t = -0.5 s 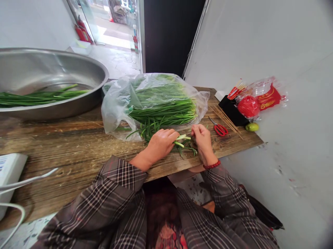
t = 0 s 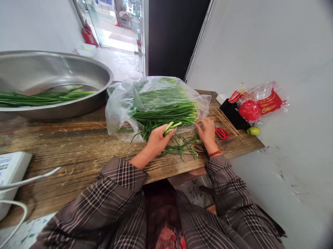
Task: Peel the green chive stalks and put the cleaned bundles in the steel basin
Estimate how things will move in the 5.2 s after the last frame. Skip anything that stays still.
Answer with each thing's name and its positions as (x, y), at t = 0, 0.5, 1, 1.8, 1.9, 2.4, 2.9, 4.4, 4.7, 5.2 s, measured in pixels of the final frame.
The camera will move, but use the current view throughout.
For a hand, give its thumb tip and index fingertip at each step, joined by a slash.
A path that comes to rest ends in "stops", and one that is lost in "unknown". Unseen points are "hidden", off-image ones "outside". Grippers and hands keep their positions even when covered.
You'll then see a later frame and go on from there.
bunch of green chive stalks: (166, 130) (177, 140) (175, 137) (171, 132) (172, 135) (173, 136) (172, 135) (177, 142) (172, 135) (167, 132)
left hand: (175, 130)/(170, 136) (180, 140)/(182, 138) (178, 141)/(180, 137) (177, 133)/(179, 133) (178, 136)/(182, 134) (177, 138)/(174, 142) (176, 138)/(174, 141) (175, 145)/(178, 143) (176, 137)/(175, 139) (176, 132)/(174, 136)
right hand: (197, 124)/(196, 123) (188, 139)/(185, 141) (202, 119)/(197, 124) (194, 134)/(192, 135) (192, 138)/(190, 140) (183, 138)/(183, 134) (194, 136)/(190, 134) (188, 137)/(184, 138) (200, 120)/(196, 119) (196, 128)/(194, 126)

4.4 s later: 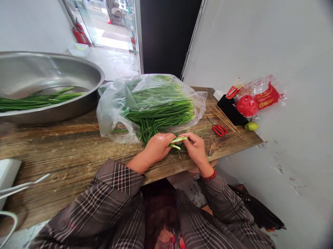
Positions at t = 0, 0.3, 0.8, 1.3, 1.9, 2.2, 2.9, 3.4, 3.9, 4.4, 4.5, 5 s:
bunch of green chive stalks: (173, 142) (168, 134) (163, 132) (163, 132) (166, 135) (161, 130) (161, 130) (162, 130) (160, 130) (166, 134) stops
left hand: (171, 144)/(175, 142) (172, 136)/(171, 139) (171, 132)/(170, 136) (172, 131)/(172, 134) (171, 135)/(168, 140) (170, 131)/(164, 135) (170, 130)/(169, 135) (170, 130)/(169, 136) (170, 129)/(170, 132) (175, 136)/(174, 140) (174, 135)/(172, 140) (173, 135)/(168, 142)
right hand: (185, 136)/(180, 137) (196, 118)/(192, 117) (192, 127)/(191, 125) (191, 129)/(187, 128) (195, 119)/(191, 120) (190, 118)/(188, 117) (187, 136)/(184, 132) (191, 115)/(192, 114) (198, 130)/(196, 128) (183, 129)/(182, 130) (180, 131)/(180, 129) (183, 136)/(182, 125)

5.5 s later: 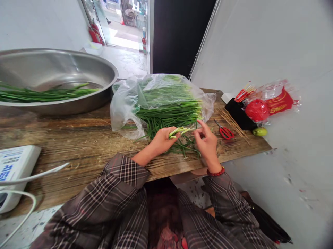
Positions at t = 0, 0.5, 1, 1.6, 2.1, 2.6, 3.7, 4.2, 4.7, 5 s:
bunch of green chive stalks: (174, 132) (175, 135) (175, 137) (145, 112) (130, 103) (107, 91) (168, 125) (161, 119) stops
left hand: (181, 134)/(175, 140) (180, 137)/(176, 141) (180, 137)/(177, 141) (156, 107)/(156, 112) unknown
right hand: (196, 132)/(196, 121) (192, 135)/(188, 128) (195, 131)/(194, 132) (198, 136)/(200, 128) (188, 143)/(180, 140) (193, 133)/(190, 131) (202, 131)/(198, 127) (195, 146)/(195, 146) (197, 142)/(196, 141) (202, 137)/(200, 138)

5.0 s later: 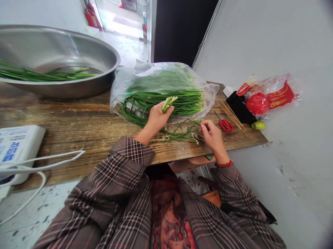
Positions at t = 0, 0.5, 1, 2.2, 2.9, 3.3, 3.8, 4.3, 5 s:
bunch of green chive stalks: (164, 107) (173, 119) (172, 117) (163, 105) (162, 105) (169, 109) (176, 125) (177, 127) (162, 103)
left hand: (173, 107)/(172, 110) (181, 122)/(177, 125) (179, 119)/(176, 122) (172, 106)/(168, 113) (171, 106)/(168, 112) (179, 112)/(177, 117) (180, 130)/(179, 131) (180, 129)/(180, 131) (171, 103)/(169, 109)
right hand: (202, 126)/(200, 127) (188, 121)/(185, 119) (201, 121)/(195, 116) (197, 129)/(195, 130) (204, 122)/(201, 125) (195, 126)/(192, 128) (190, 129)/(187, 128) (197, 126)/(193, 128) (184, 134)/(180, 127)

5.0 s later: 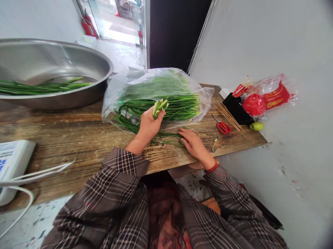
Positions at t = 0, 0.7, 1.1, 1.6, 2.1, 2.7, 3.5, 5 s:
bunch of green chive stalks: (156, 111) (159, 115) (161, 115) (160, 115) (165, 120) (172, 130) (170, 130) (166, 122)
left hand: (165, 110)/(163, 116) (170, 116)/(167, 120) (171, 117)/(167, 121) (170, 118)/(166, 120) (177, 121)/(177, 123) (179, 133)/(176, 136) (177, 132)/(174, 135) (177, 123)/(175, 126)
right hand: (181, 140)/(176, 133) (200, 115)/(194, 112) (199, 116)/(198, 115) (194, 120)/(192, 118) (192, 137)/(188, 133) (184, 133)/(186, 127) (190, 137)/(188, 131) (186, 142)/(178, 138)

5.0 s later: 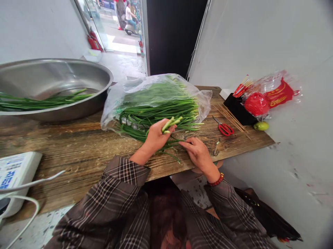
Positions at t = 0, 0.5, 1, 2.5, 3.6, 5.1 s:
bunch of green chive stalks: (165, 127) (173, 142) (170, 130) (168, 128) (173, 136) (172, 135)
left hand: (175, 128)/(174, 131) (176, 145)/(178, 146) (176, 134)/(172, 135) (175, 130)/(171, 133) (180, 138)/(181, 137) (178, 137)/(176, 139)
right hand: (186, 146)/(178, 143) (191, 145)/(186, 143) (198, 135)/(194, 133) (199, 125)/(197, 123) (187, 138)/(184, 136) (190, 130)/(187, 133)

